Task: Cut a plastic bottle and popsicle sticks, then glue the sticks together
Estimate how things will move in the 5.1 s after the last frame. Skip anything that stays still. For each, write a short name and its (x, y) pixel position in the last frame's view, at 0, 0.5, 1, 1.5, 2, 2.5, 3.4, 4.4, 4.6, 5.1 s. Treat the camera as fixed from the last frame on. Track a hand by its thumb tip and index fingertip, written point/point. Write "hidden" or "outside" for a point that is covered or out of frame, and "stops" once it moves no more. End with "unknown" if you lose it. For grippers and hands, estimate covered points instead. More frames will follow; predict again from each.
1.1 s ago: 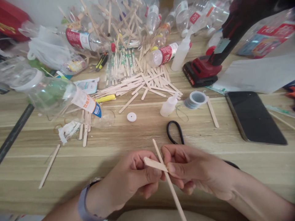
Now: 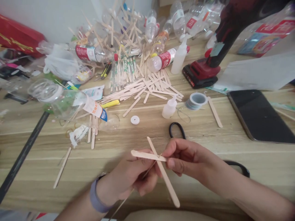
popsicle stick propeller on a bamboo skewer: (158, 159) (159, 162) (157, 156) (156, 153) (158, 160) (160, 158) (160, 160) (155, 150) stops
right hand: (165, 162)/(168, 163) (164, 166)/(167, 165) (162, 159)/(164, 160) (163, 150)/(161, 154) (162, 161)/(165, 167) (168, 143)/(165, 149) (164, 157)/(160, 161) (167, 151)/(160, 151) (162, 158)/(157, 155) (159, 158)/(156, 155)

